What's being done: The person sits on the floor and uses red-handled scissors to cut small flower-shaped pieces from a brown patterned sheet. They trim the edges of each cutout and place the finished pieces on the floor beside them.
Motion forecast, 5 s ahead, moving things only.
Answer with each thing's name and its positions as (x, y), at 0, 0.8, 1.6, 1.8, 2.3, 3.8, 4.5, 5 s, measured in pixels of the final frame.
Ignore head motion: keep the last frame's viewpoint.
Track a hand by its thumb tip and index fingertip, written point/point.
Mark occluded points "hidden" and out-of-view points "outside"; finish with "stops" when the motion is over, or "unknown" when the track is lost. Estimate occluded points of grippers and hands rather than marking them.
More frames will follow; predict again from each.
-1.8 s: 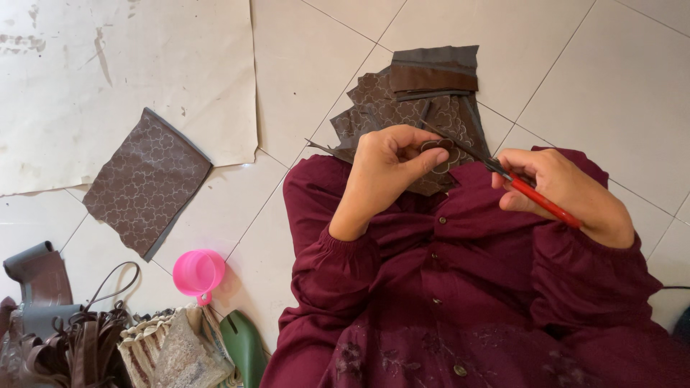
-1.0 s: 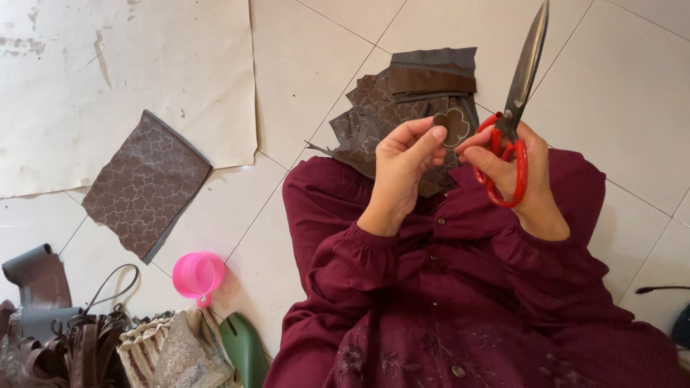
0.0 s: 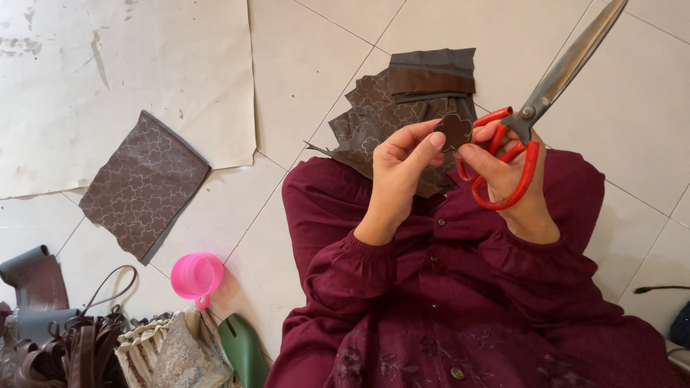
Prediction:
red-handled scissors: (526, 115) (504, 118) (511, 121) (509, 123) (499, 125) (601, 104) (554, 109) (586, 119)
small brown flower cutout: (454, 131) (247, 161) (229, 200) stops
brown flower-patterned sheet: (429, 178) (429, 178) (429, 178) (397, 148) (402, 175) (470, 113) (439, 117) (449, 107)
left hand: (435, 140)/(441, 125) (252, 159)/(240, 161) (353, 114)/(345, 99) (417, 176)/(391, 141) (385, 221)/(401, 201) (400, 184)/(405, 160) (391, 239)/(430, 177) (440, 195)/(444, 190)
right hand: (466, 148)/(481, 133) (480, 126)/(478, 129) (486, 123)/(485, 125) (485, 123)/(483, 125) (477, 127)/(478, 130) (547, 151)/(554, 123) (501, 141)/(513, 131) (520, 136)/(547, 139)

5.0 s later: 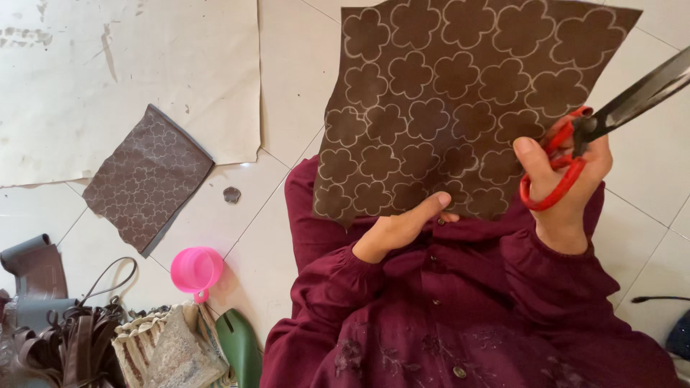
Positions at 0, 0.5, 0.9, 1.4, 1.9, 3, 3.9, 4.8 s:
red-handled scissors: (588, 127) (580, 120) (563, 139) (450, 219) (454, 219) (456, 222) (460, 220) (464, 222)
brown flower-patterned sheet: (453, 110) (445, 130) (373, 107) (362, 122) (363, 136) (365, 144) (372, 147) (375, 149)
left hand: (441, 198)/(445, 193) (440, 200)/(445, 192) (410, 165)/(419, 159) (412, 152)/(414, 143) (427, 172)/(447, 181) (427, 173)/(443, 184) (442, 182)/(449, 224) (445, 188)/(454, 218)
right hand: (522, 142)/(549, 145) (524, 145)/(545, 114) (522, 160)/(515, 156) (437, 242)/(439, 231) (441, 239)/(443, 231) (454, 249)/(447, 238) (464, 250)/(446, 236) (465, 251)/(454, 239)

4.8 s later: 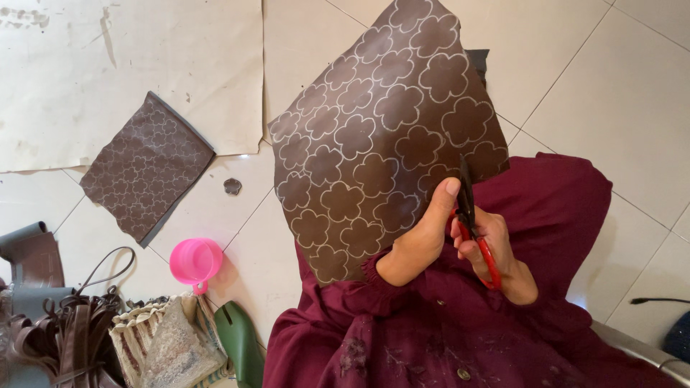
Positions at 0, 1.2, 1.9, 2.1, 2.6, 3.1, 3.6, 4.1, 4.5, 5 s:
red-handled scissors: (468, 219) (469, 216) (517, 211) (510, 213) (493, 215) (489, 213) (489, 209) (493, 209) (501, 208) (506, 206)
brown flower-patterned sheet: (383, 142) (377, 136) (398, 122) (403, 122) (394, 123) (393, 126) (397, 124) (406, 124) (409, 123) (411, 123)
left hand: (452, 184)/(460, 215) (440, 176)/(446, 177) (419, 186)/(417, 172) (420, 187)/(413, 154) (457, 181)/(455, 176) (457, 183)/(454, 176) (460, 183)/(459, 176) (463, 187)/(461, 177) stops
right hand: (468, 248)/(457, 236) (469, 244)/(460, 236) (524, 250)/(503, 224) (511, 253)/(498, 226) (497, 257)/(482, 227) (498, 256)/(479, 226) (507, 254)/(477, 220) (510, 252)/(488, 224) (512, 248)/(500, 220) (510, 245)/(503, 216)

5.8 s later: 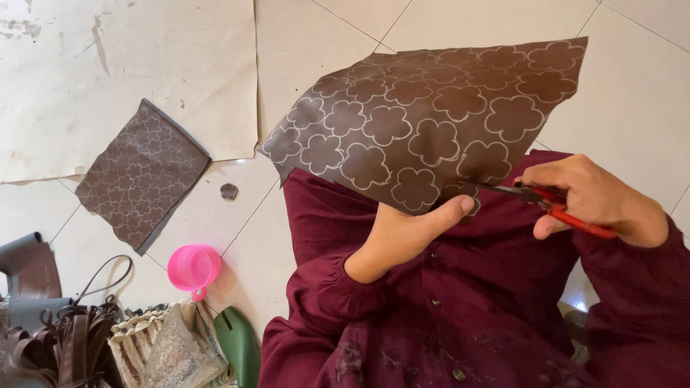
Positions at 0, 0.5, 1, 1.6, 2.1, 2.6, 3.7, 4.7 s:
red-handled scissors: (530, 195) (534, 195) (527, 199) (522, 199) (519, 202) (509, 199) (487, 173) (482, 195)
brown flower-patterned sheet: (423, 119) (425, 113) (424, 112) (431, 103) (443, 98) (444, 93) (384, 121) (384, 121)
small brown flower cutout: hidden hidden hidden hidden hidden hidden (417, 129) (439, 179)
left hand: (466, 203)/(464, 179) (464, 202)/(460, 178) (454, 191)/(449, 171) (458, 189)/(454, 167) (455, 195)/(453, 171) (455, 188)/(453, 159) (418, 121)/(419, 114) (448, 177)/(442, 161)
right hand: (537, 241)/(531, 194) (541, 240)/(533, 194) (540, 243)/(543, 215) (527, 241)/(538, 218) (542, 235)/(537, 222) (545, 230)/(528, 222) (492, 185)/(480, 196) (479, 231)/(458, 199)

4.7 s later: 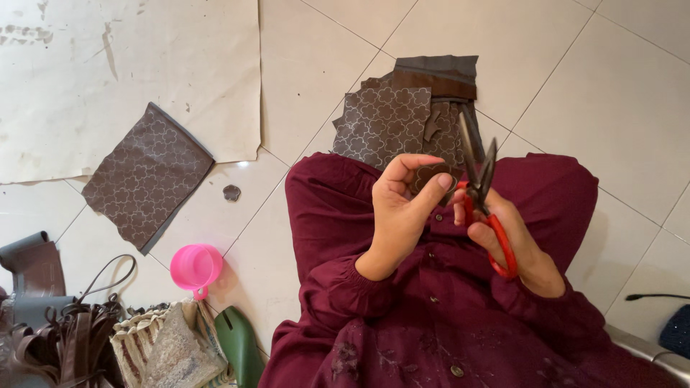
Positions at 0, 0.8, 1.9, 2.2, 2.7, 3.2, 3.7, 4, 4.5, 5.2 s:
red-handled scissors: (478, 196) (471, 216) (471, 210) (494, 183) (478, 182) (463, 201) (465, 201) (469, 202) (475, 205) (477, 205)
left hand: (444, 178)/(438, 163) (447, 183)/(436, 162) (443, 178)/(430, 165) (436, 172)/(421, 165) (429, 172)/(422, 158) (434, 175)/(424, 158) (438, 178)/(429, 161) (438, 178)/(428, 161) (439, 180)/(422, 157) (439, 176)/(423, 154)
right hand: (475, 230)/(454, 200) (483, 247)/(453, 228) (478, 237)/(463, 233) (462, 200)/(469, 186) (473, 209)/(452, 180) (474, 229)/(442, 211) (485, 231)/(452, 220) (489, 233)/(460, 222) (490, 233)/(476, 226) (484, 231)/(479, 229)

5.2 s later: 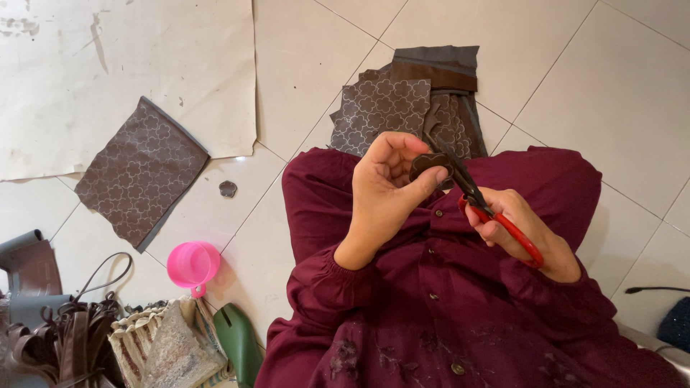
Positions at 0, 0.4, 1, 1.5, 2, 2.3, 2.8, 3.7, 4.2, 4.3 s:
red-handled scissors: (478, 200) (479, 199) (511, 178) (505, 171) (476, 195) (475, 196) (474, 200) (488, 207) (492, 188) (483, 193)
small brown flower cutout: (431, 170) (431, 167) (453, 183) (459, 175) (443, 174) (440, 176) (440, 181) (438, 190) (432, 166) (437, 169)
left hand: (440, 172)/(423, 149) (440, 170)/(424, 147) (457, 194)/(459, 145) (452, 176)/(451, 165) (444, 177)/(443, 162) (442, 178)/(440, 167) (441, 182)/(440, 170) (443, 190)/(444, 180) (431, 165)/(424, 150) (436, 171)/(429, 155)
right hand: (485, 227)/(480, 224) (486, 224)/(481, 222) (476, 195)/(476, 180) (474, 190)/(467, 182) (473, 226)/(459, 205) (479, 231)/(459, 213) (481, 232)/(469, 222) (494, 239)/(504, 229) (492, 220)/(477, 201) (485, 223)/(470, 207)

